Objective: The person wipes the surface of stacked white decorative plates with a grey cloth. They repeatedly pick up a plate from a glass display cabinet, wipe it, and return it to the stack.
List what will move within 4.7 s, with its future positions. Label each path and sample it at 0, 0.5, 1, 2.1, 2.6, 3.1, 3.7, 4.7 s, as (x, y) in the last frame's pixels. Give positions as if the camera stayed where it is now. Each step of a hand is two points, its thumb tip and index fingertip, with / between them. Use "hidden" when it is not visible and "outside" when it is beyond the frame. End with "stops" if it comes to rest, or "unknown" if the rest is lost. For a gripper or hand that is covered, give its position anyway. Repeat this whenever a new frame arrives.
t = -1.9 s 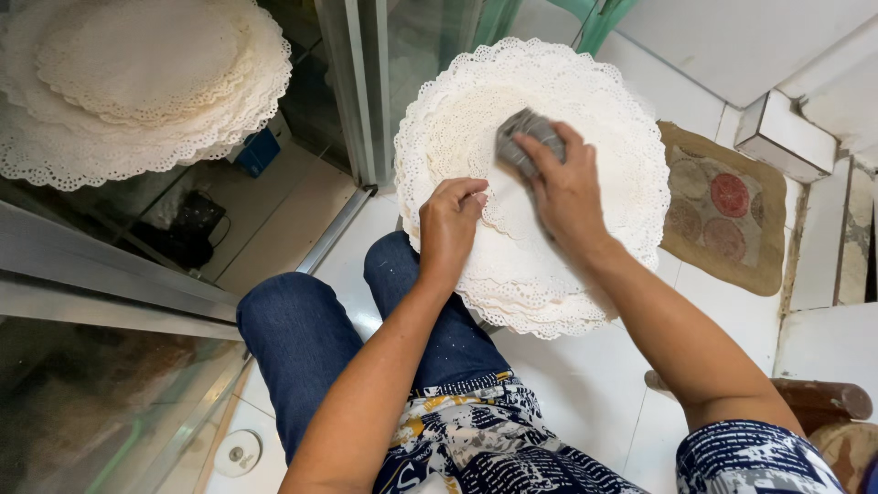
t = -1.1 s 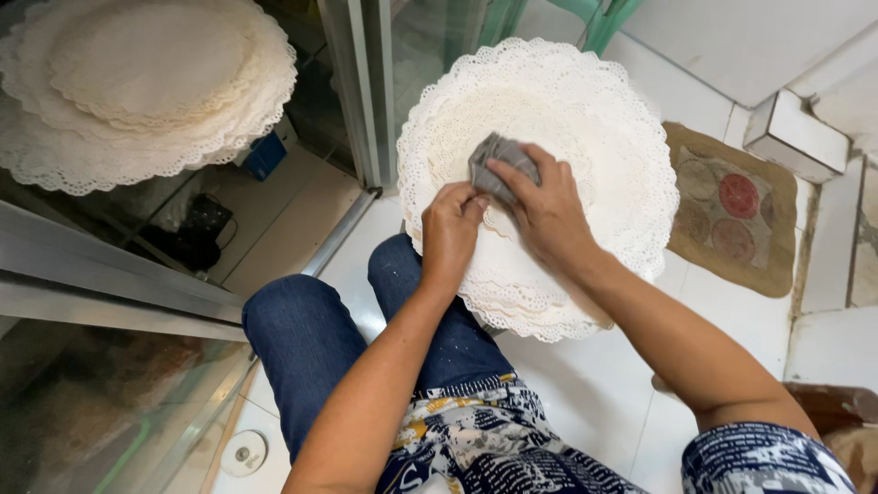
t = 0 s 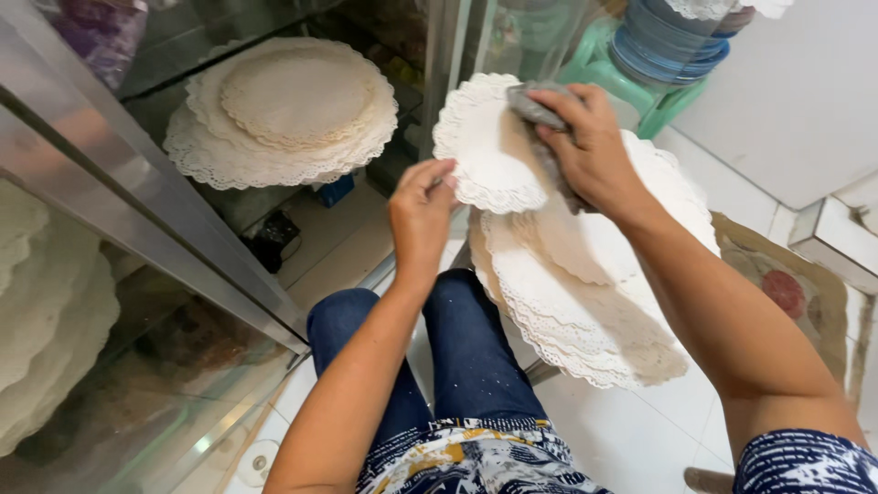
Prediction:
grey cloth: (545, 126) (390, 85) (345, 110) (587, 193) (592, 197) (591, 198) (590, 197) (628, 186)
small white paper doily: (497, 143) (330, 86) (300, 103) stops
left hand: (451, 179)/(454, 161) (301, 124)/(297, 108) (291, 140)/(274, 116) (546, 268)/(550, 241) (559, 261)/(557, 233) (563, 259)/(560, 233) (564, 255)/(560, 228) (560, 228)/(565, 210)
right hand: (545, 131)/(532, 94) (388, 80)/(377, 54) (346, 105)/(337, 86) (588, 192)/(581, 162) (593, 195)/(587, 167) (594, 196)/(587, 168) (592, 197)/(587, 168) (633, 182)/(637, 152)

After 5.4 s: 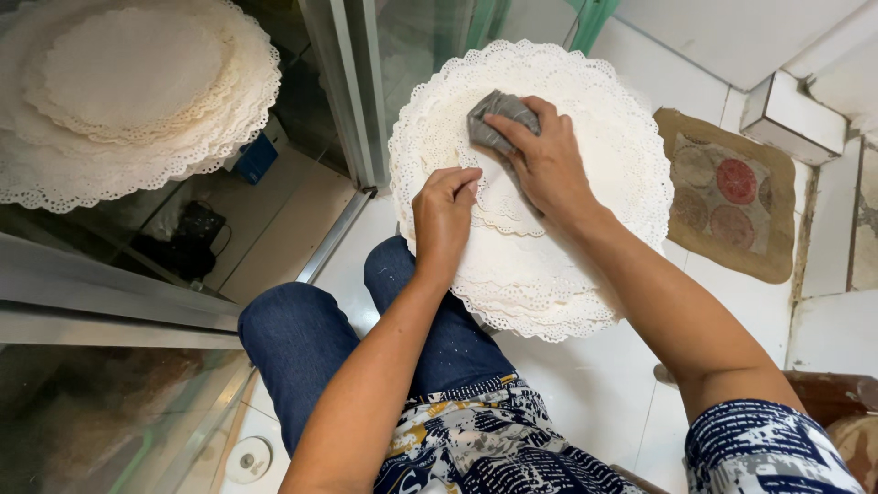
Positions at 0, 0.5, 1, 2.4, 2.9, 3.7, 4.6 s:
grey cloth: (498, 125) (543, 91) (494, 134) (544, 85) (481, 151) (529, 132) (575, 124)
right hand: (503, 145)/(489, 114) (544, 105)/(531, 72) (494, 155)/(478, 125) (537, 98)/(537, 70) (487, 173)/(470, 140) (533, 156)/(518, 118) (574, 137)/(569, 98)

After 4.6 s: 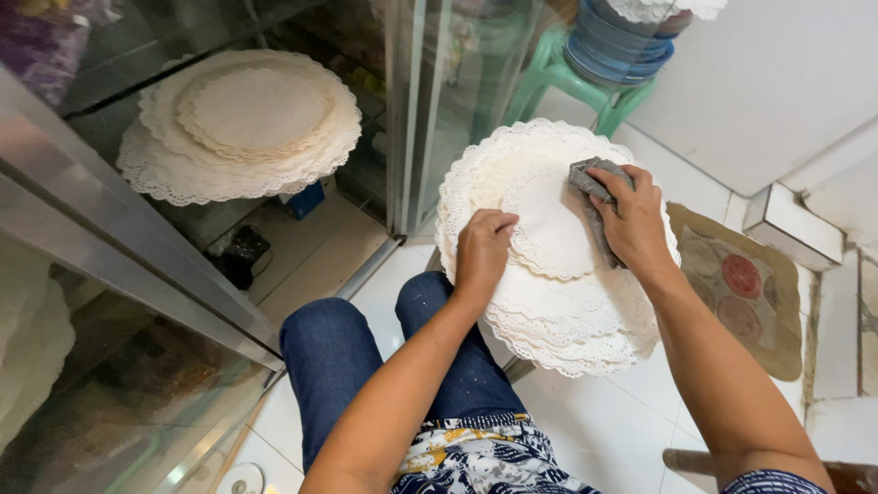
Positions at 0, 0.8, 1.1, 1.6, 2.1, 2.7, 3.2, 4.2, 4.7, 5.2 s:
grey cloth: (595, 189) (376, 103) (324, 111) (324, 114) (471, 119) (611, 187) (622, 192) (605, 166) (599, 166) (581, 172)
small white paper doily: (556, 220) (294, 106) (268, 96) stops
left hand: (510, 227)/(515, 218) (279, 131)/(280, 116) (252, 135)/(246, 122) (258, 147)/(233, 130) (374, 164)/(370, 134) (493, 190)/(483, 163) (506, 206)/(500, 195) (519, 224)/(517, 185) (520, 213)/(523, 210) (507, 217)/(502, 204)
right hand: (595, 199)/(592, 169) (376, 107)/(365, 84) (324, 115)/(314, 91) (322, 112)/(314, 89) (472, 112)/(457, 80) (618, 174)/(620, 152) (631, 174)/(633, 161) (608, 166)/(616, 143) (602, 171)/(609, 144) (580, 179)/(587, 147)

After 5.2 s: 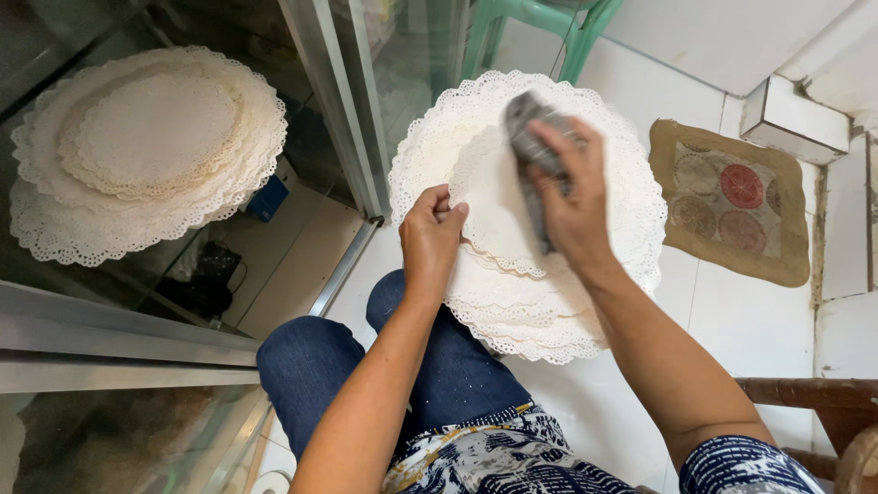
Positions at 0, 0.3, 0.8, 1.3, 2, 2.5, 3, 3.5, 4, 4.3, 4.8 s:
grey cloth: (534, 151) (555, 140) (545, 172) (547, 173) (545, 172) (543, 177) (496, 167) (518, 144) (486, 155) (464, 178) (540, 123)
left hand: (463, 209)/(456, 194) (464, 209)/(460, 202) (469, 202)/(469, 177) (471, 206)/(481, 178) (468, 207)/(493, 178) (464, 199)/(468, 195) (467, 204)/(469, 202) (461, 216)/(459, 206) stops
right hand: (534, 158)/(535, 119) (558, 143)/(563, 103) (553, 166)/(555, 132) (555, 164)/(559, 133) (552, 166)/(557, 133) (548, 169)/(553, 135) (499, 180)/(487, 144) (511, 171)/(505, 138) (486, 174)/(471, 142) (463, 202)/(452, 173) (543, 134)/(530, 108)

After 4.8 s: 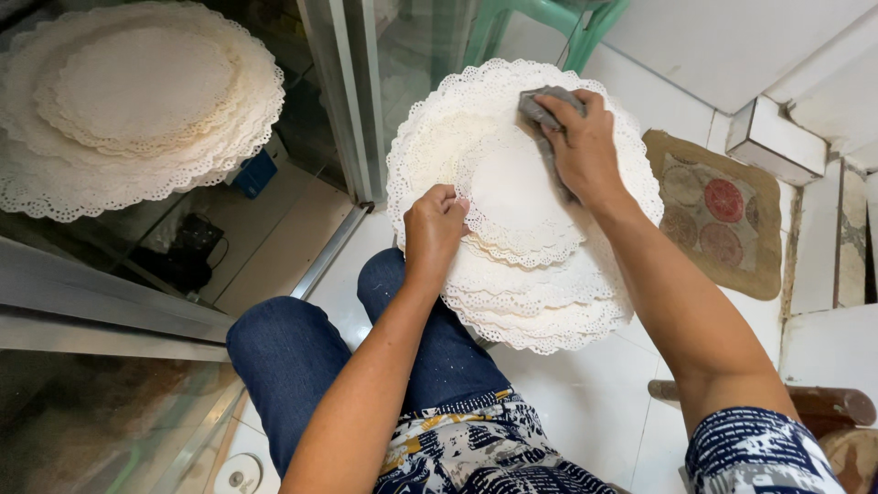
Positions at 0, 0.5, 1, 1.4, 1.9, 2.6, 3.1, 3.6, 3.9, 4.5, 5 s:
grey cloth: (547, 115) (475, 180) (557, 133) (459, 168) (520, 118) (405, 31) (231, 38) (213, 66) (295, 56) (537, 159) (530, 177)
small white paper doily: (521, 189) (507, 202) (519, 191) (508, 200) (519, 195) (375, 98) (154, 68) (148, 78) (150, 85) stops
left hand: (464, 201)/(460, 191) (459, 205)/(464, 196) (459, 203)/(458, 194) (455, 209)/(462, 222) (466, 202)/(462, 194) (322, 142)/(317, 124) (121, 118)/(101, 106) (113, 125)/(72, 108) (122, 125)/(57, 91) (446, 214)/(454, 194) (465, 235)/(471, 214)
right hand: (549, 126)/(538, 99) (475, 206)/(460, 175) (559, 147)/(550, 115) (466, 193)/(446, 167) (507, 137)/(507, 113) (402, 24)/outside (224, 22)/outside (206, 45)/(190, 25) (289, 35)/(263, 3) (543, 144)/(535, 111) (534, 166)/(523, 136)

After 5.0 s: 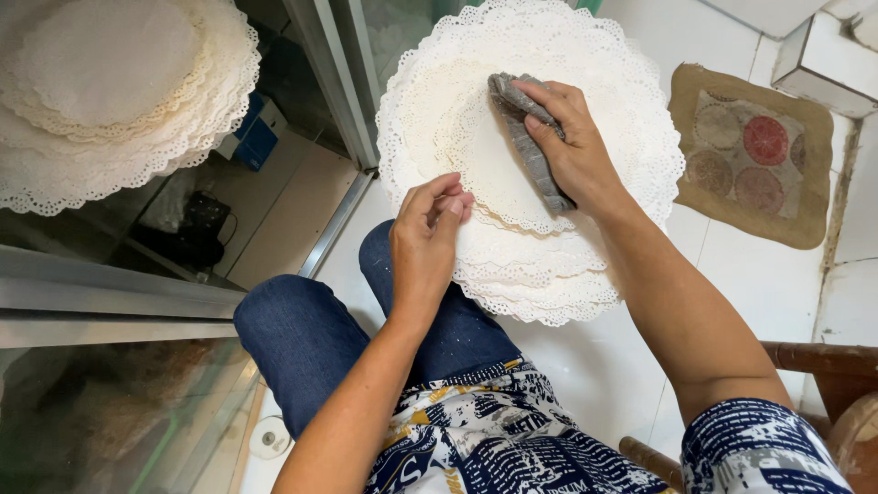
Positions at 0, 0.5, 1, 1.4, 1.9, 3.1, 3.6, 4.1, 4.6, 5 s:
grey cloth: (527, 132) (527, 134) (526, 135) (529, 134) (535, 131) (538, 83) (515, 86) (532, 73) (483, 143) (509, 120)
left hand: (454, 204)/(459, 179) (479, 227)/(484, 200) (488, 232)/(492, 203) (491, 230)/(489, 201) (480, 201)/(461, 169) (480, 185)/(484, 164) (480, 190)/(483, 171) stops
right hand: (531, 120)/(517, 84) (532, 120)/(520, 86) (532, 121)/(520, 87) (534, 119)/(525, 85) (537, 117)/(531, 84) (533, 106)/(524, 72) (514, 102)/(497, 65) (530, 98)/(520, 65) (486, 168)/(465, 131) (512, 142)/(498, 109)

